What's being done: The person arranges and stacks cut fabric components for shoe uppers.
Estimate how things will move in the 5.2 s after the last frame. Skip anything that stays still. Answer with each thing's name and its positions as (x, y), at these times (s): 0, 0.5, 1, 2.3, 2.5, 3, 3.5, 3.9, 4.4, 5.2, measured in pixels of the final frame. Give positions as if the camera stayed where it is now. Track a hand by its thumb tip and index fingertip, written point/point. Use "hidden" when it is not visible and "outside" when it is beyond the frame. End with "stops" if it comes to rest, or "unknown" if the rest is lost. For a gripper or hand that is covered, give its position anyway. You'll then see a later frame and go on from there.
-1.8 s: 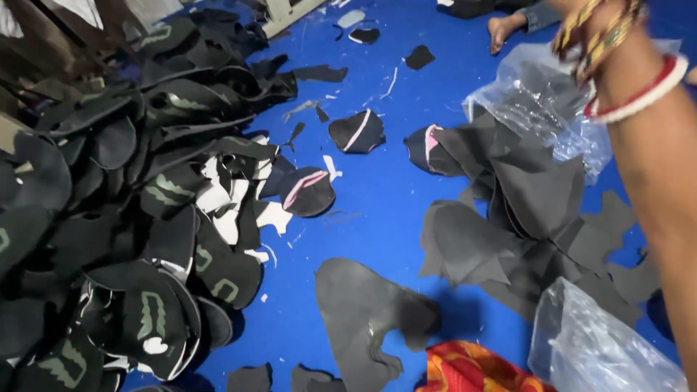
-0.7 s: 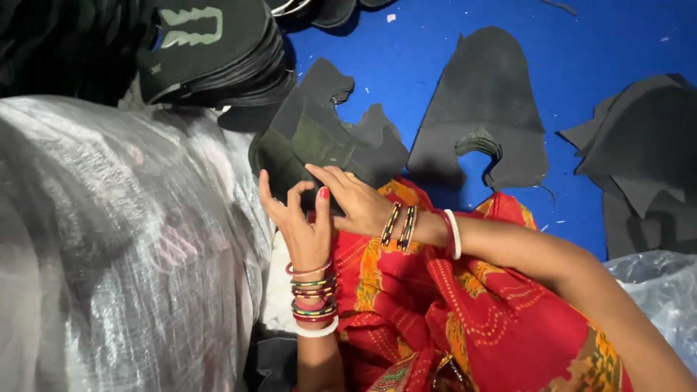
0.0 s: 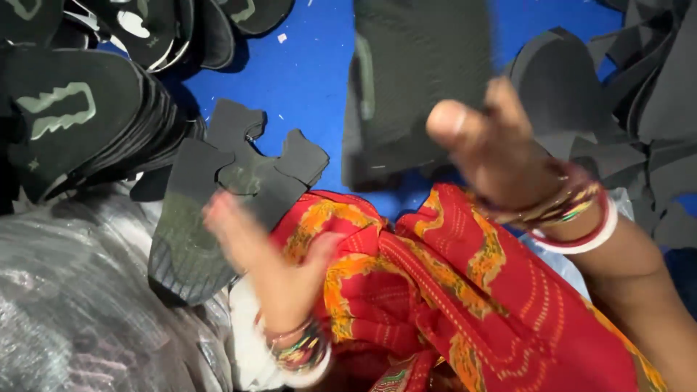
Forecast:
green and grey notched shoe upper: (419, 76) (402, 79) (398, 100) (412, 91) (412, 91) hidden hidden hidden hidden hidden
plain grey fabric lining piece: hidden hidden (572, 95) (590, 89) (528, 78) (414, 100) (418, 96) (414, 92) (419, 91) (411, 89)
left hand: (334, 237)/(230, 192) (357, 114)/(356, 91) (372, 134)/(348, 101) (362, 105)/(352, 79) (383, 103)/(369, 66) (375, 119)/(370, 96) (375, 114)/(370, 98) (366, 110)/(362, 108) (362, 109)/(356, 104) (412, 123)/(393, 89)
right hand: (439, 119)/(417, 46) (456, 105)/(455, 69) (443, 118)/(450, 85) (641, 86)/(662, 72) (588, 56)/(605, 38) (452, 76)/(458, 66) (452, 73)/(463, 60) (457, 88)/(465, 71) (457, 83)/(473, 59) (423, 121)/(466, 89)

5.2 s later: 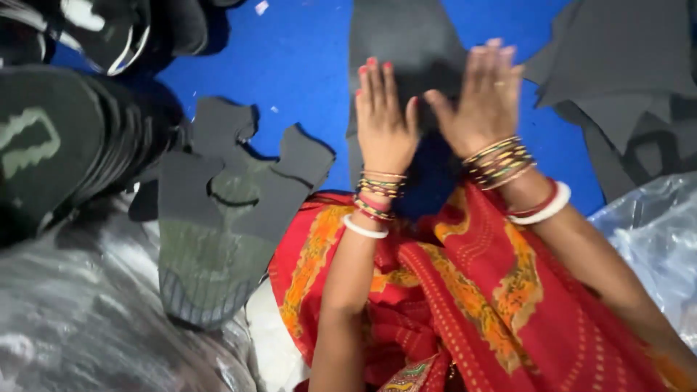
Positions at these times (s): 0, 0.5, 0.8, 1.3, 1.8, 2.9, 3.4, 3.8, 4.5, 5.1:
green and grey notched shoe upper: (218, 240) (218, 240) (218, 240) (218, 240) (175, 290) (391, 77) (401, 70) stops
plain grey fabric lining piece: hidden hidden hidden hidden hidden (593, 49) (604, 41) (496, 49) (350, 63) (420, 81)
left hand: (412, 100)/(383, 63) (430, 117)/(404, 80) (427, 108)/(393, 67) (274, 209)/(208, 210) (213, 340)/(203, 323) (383, 144)/(329, 85) (385, 124)/(326, 82) (437, 143)/(417, 84) (314, 103)/(290, 81) (366, 114)/(355, 87)
right hand: (424, 94)/(473, 45) (359, 100)/(343, 61) (381, 50)/(387, 5) (378, 78)/(375, 20) (318, 203)/(257, 175) (443, 79)/(454, 51) (602, 49)/(681, 13) (486, 102)/(510, 51) (485, 215)/(462, 183) (461, 85)/(475, 56)

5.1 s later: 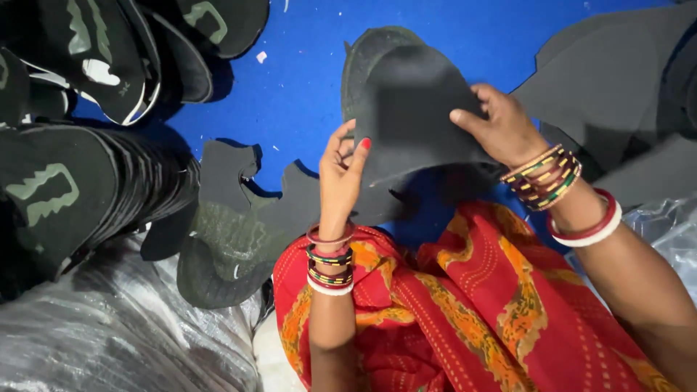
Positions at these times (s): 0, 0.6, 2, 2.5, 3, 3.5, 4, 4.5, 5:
plain grey fabric lining piece: (416, 118) (401, 108) (385, 95) stops
green and grey notched shoe upper: (240, 231) (240, 231) (240, 231) (240, 231) (240, 231) (240, 231) (222, 216) (221, 216) (281, 207)
left hand: (368, 146)/(358, 123) (357, 140)/(346, 119) (376, 147)/(353, 118) (385, 151)/(361, 118) (384, 149)/(355, 126) (218, 243)/(158, 259) (225, 241)/(189, 247) (220, 243)/(174, 246) (241, 254)/(246, 229)
right hand: (452, 121)/(463, 96) (437, 103)/(452, 76) (366, 158)/(368, 115) (364, 140)/(369, 93) (335, 122)/(321, 85) (327, 118)/(314, 79) (325, 117)/(312, 78) (324, 119)/(309, 80) (322, 187)/(291, 126)

